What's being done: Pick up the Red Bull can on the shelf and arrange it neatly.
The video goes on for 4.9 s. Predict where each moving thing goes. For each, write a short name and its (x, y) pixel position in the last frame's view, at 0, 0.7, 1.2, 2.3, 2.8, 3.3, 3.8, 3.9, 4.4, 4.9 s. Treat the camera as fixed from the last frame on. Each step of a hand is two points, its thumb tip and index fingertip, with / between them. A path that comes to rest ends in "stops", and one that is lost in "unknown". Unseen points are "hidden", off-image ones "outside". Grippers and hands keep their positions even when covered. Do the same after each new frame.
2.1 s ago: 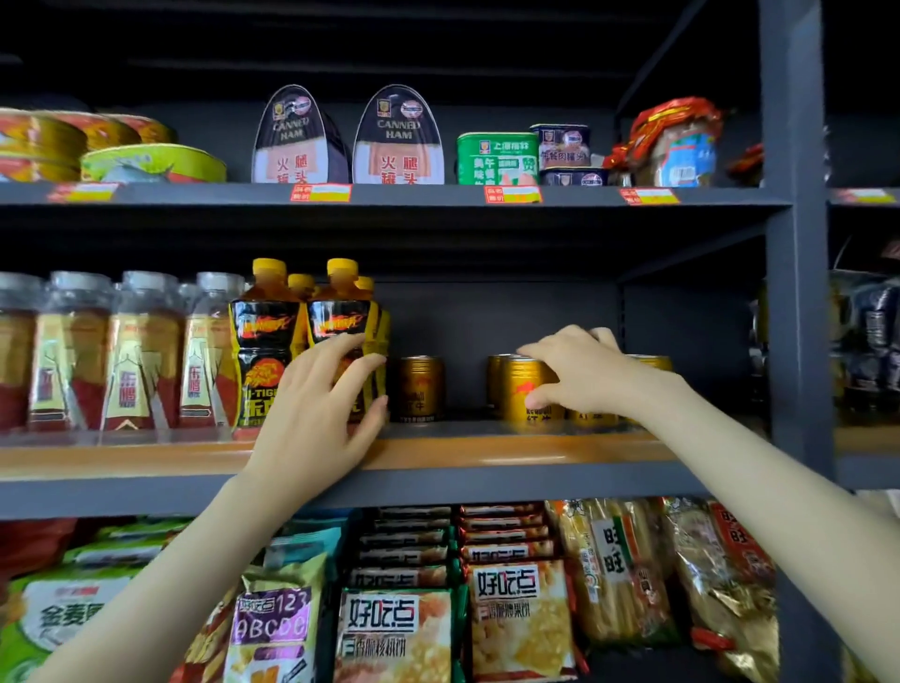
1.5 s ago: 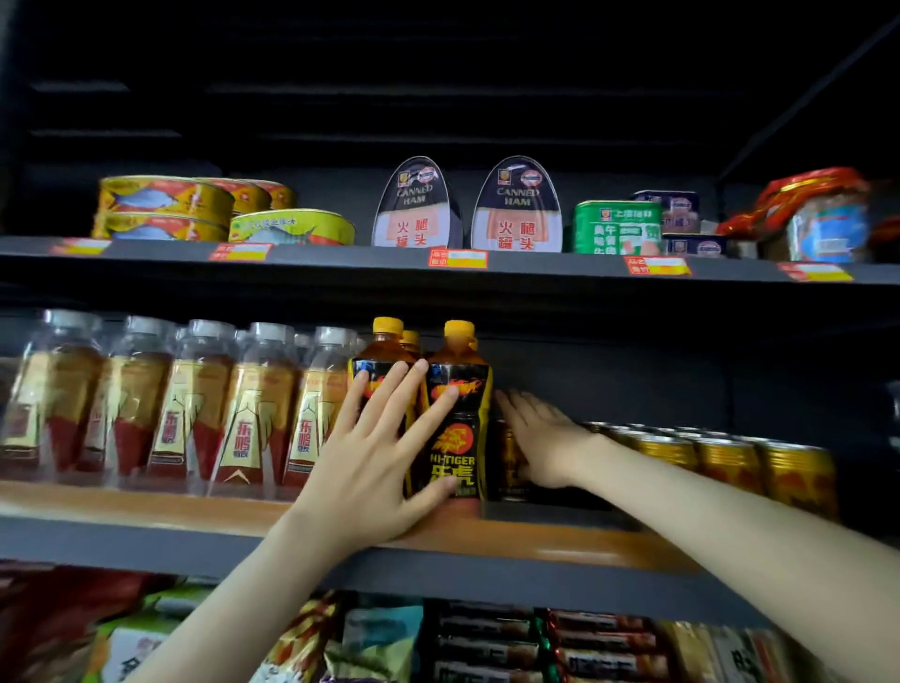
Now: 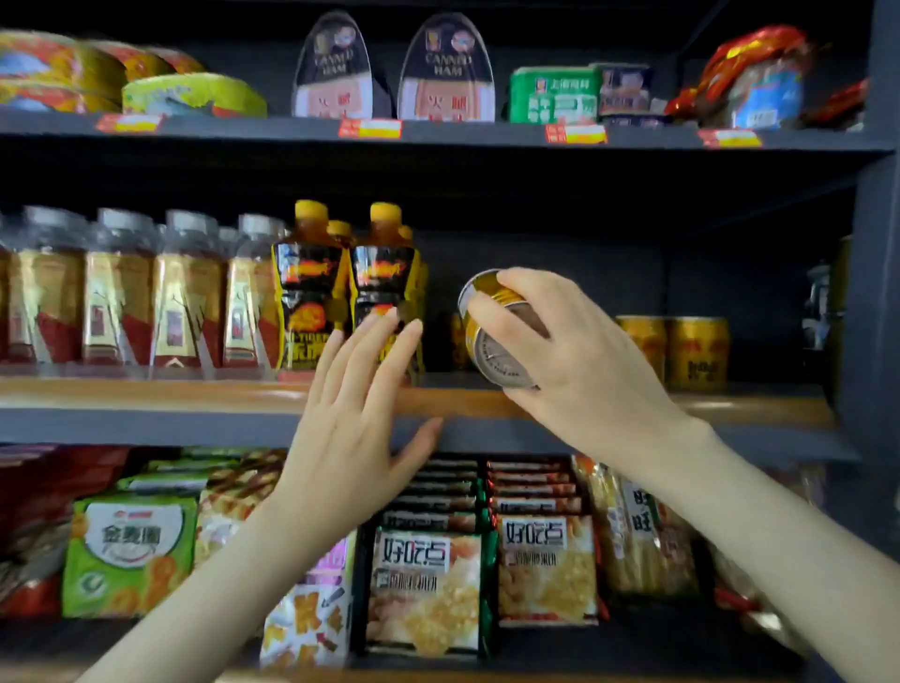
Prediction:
gold Red Bull can: (503, 328) outside outside outside (458, 587) (457, 412) (493, 323) (489, 314) (496, 342) (507, 349)
left hand: (437, 412)/(415, 323) outside outside outside (498, 607)/(473, 542) (504, 432)/(452, 357) (430, 327)/(407, 265) (402, 338)/(394, 264) (376, 337)/(378, 266) (380, 342)/(378, 265)
right hand: (509, 371)/(479, 293) outside outside outside outside/(447, 476) (473, 483)/(455, 331) (486, 312)/(462, 266) (488, 302)/(468, 263) (506, 340)/(480, 306) (510, 340)/(487, 309)

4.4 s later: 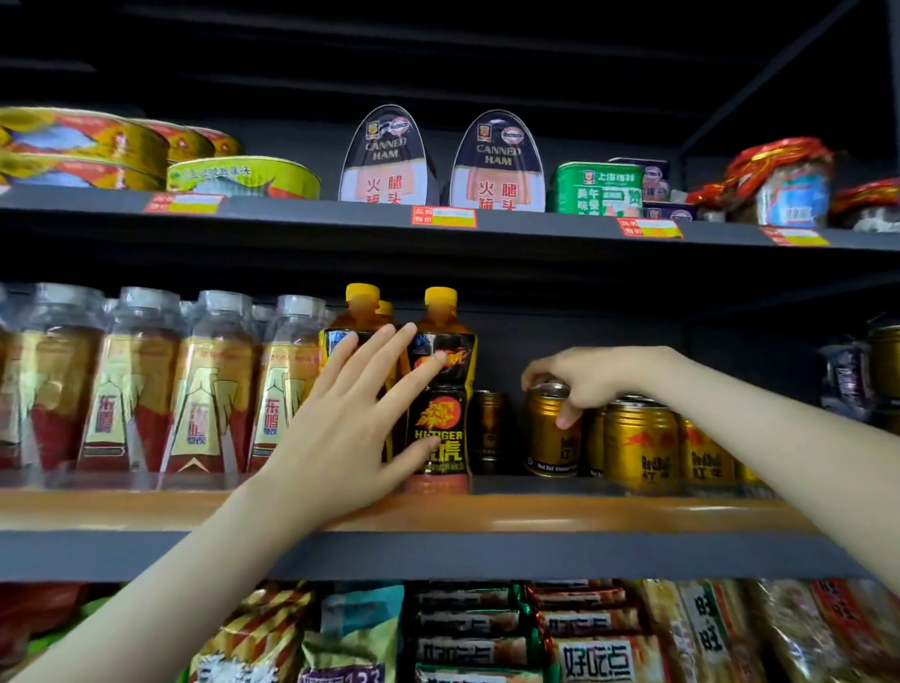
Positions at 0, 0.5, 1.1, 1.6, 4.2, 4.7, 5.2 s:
gold Red Bull can: (488, 430) (488, 430) (488, 430) hidden hidden outside outside
right hand: (556, 423)/(522, 384) (555, 421)/(523, 385) (498, 427)/(487, 354) (493, 423)/(479, 354) unknown

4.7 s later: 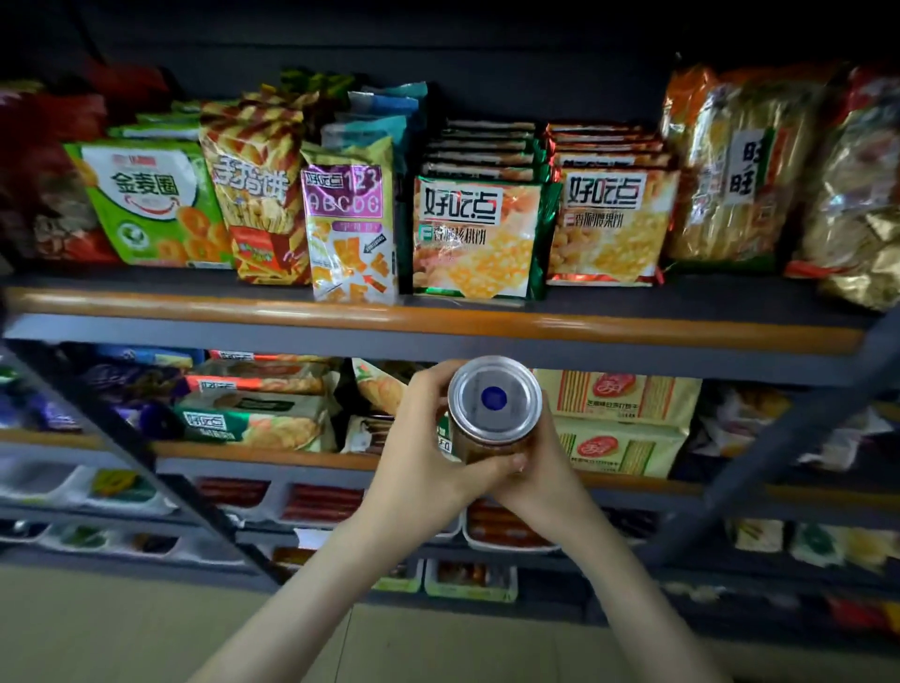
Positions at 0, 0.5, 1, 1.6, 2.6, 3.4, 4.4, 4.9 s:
gold Red Bull can: (494, 410) (461, 428) (449, 426) (517, 391) outside outside outside outside
left hand: (525, 464)/(494, 371) (461, 447)/(441, 412) (437, 390)/(480, 450) (553, 423)/(534, 371) outside outside outside outside

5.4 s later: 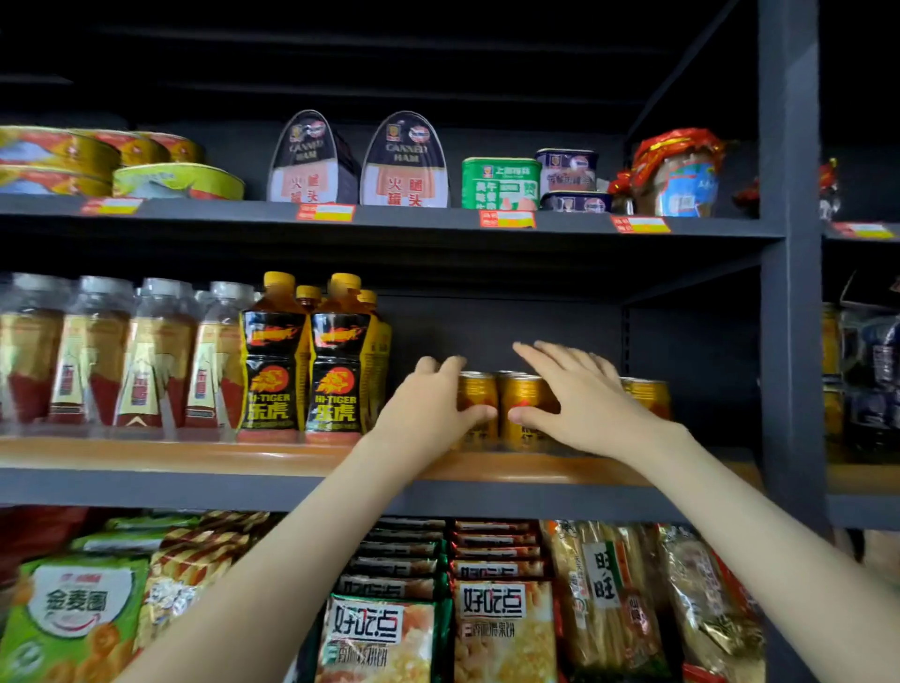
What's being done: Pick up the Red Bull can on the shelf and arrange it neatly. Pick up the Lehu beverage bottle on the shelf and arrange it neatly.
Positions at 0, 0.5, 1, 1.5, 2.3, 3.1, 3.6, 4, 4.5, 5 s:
gold Red Bull can: (475, 410) (454, 410) stops
Lehu bottle with yellow cap: (340, 359) (330, 355) (312, 330) outside outside outside outside outside outside (357, 411)
left hand: (495, 403)/(463, 350) (250, 403)/(262, 360) (241, 431)/(250, 361) outside outside outside outside outside outside (261, 476)/(278, 395)
right hand: (503, 403)/(513, 336) (297, 369)/(336, 282) (281, 358)/(283, 272) outside outside outside outside outside outside/(392, 589) (343, 445)/(392, 286)

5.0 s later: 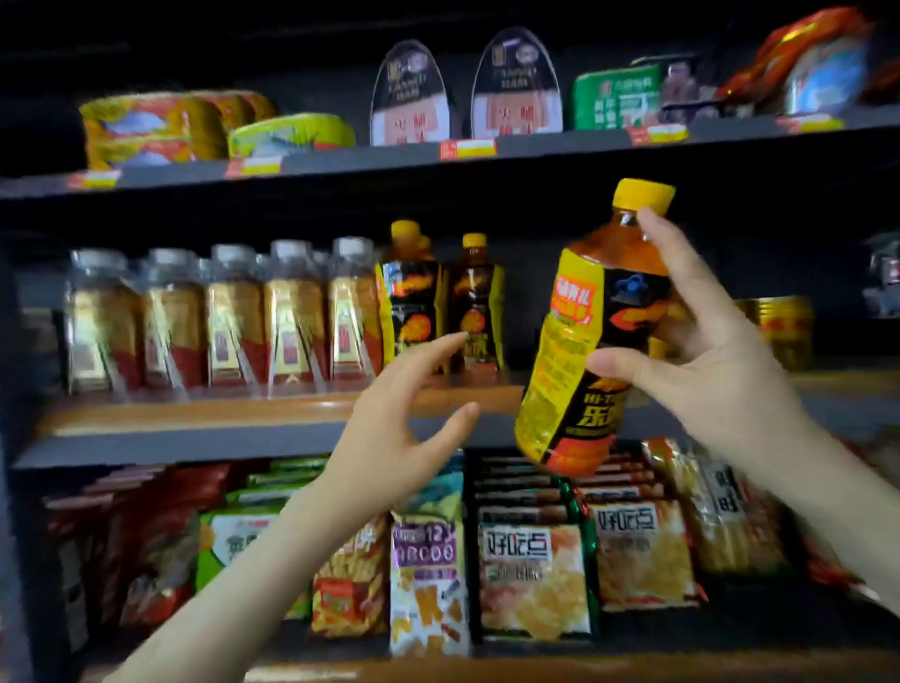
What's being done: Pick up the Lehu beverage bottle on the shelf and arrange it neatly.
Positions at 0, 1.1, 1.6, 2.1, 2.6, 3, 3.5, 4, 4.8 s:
Lehu bottle with yellow cap: (596, 331) (511, 289) (524, 294) (518, 297) stops
Lehu bottle with yellow cap: (477, 307) (477, 307) (477, 307) (477, 307) (477, 307) (477, 307) (477, 307) (477, 307) (493, 270)
left hand: (481, 404)/(474, 329) (431, 323)/(438, 286) (439, 311)/(440, 268) (437, 320)/(438, 279) (434, 319)/(434, 283) (434, 316)/(434, 282) (434, 317)/(435, 281) (432, 318)/(436, 280) (421, 325)/(422, 274)
right hand: (591, 363)/(641, 199) (530, 336)/(510, 237) (526, 322)/(512, 247) (533, 317)/(504, 251) (532, 305)/(517, 237) (570, 336)/(548, 310) (585, 335)/(567, 301) (488, 313)/(492, 226) (483, 307)/(461, 237)

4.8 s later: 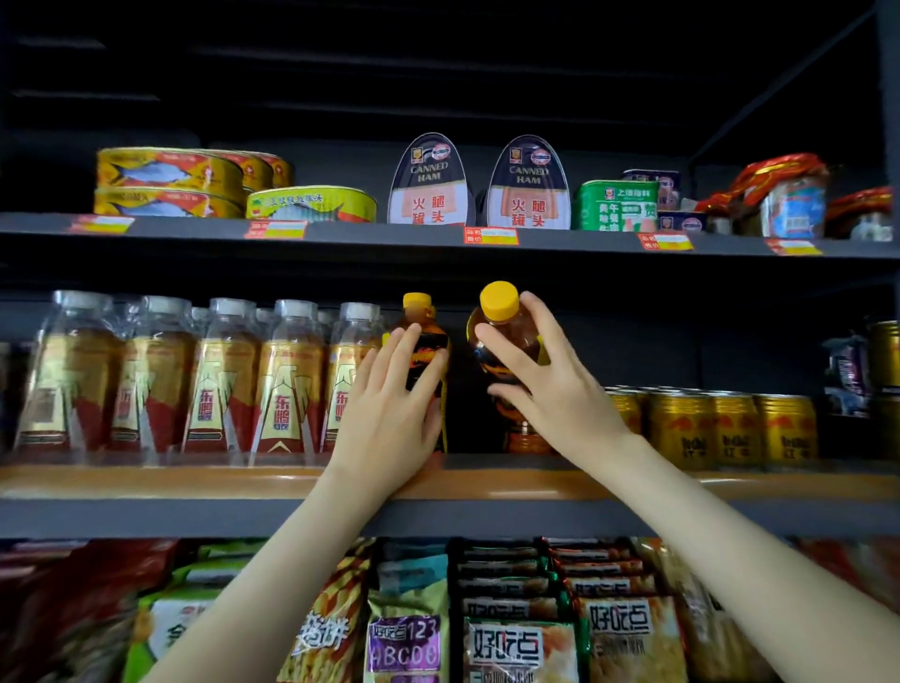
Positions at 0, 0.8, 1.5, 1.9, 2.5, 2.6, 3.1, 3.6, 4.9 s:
Lehu bottle with yellow cap: (508, 355) outside outside outside outside outside outside outside (539, 390)
left hand: (427, 403)/(433, 351) outside outside outside unknown
right hand: (495, 390)/(482, 322) outside outside outside outside outside outside outside (511, 401)/(540, 318)

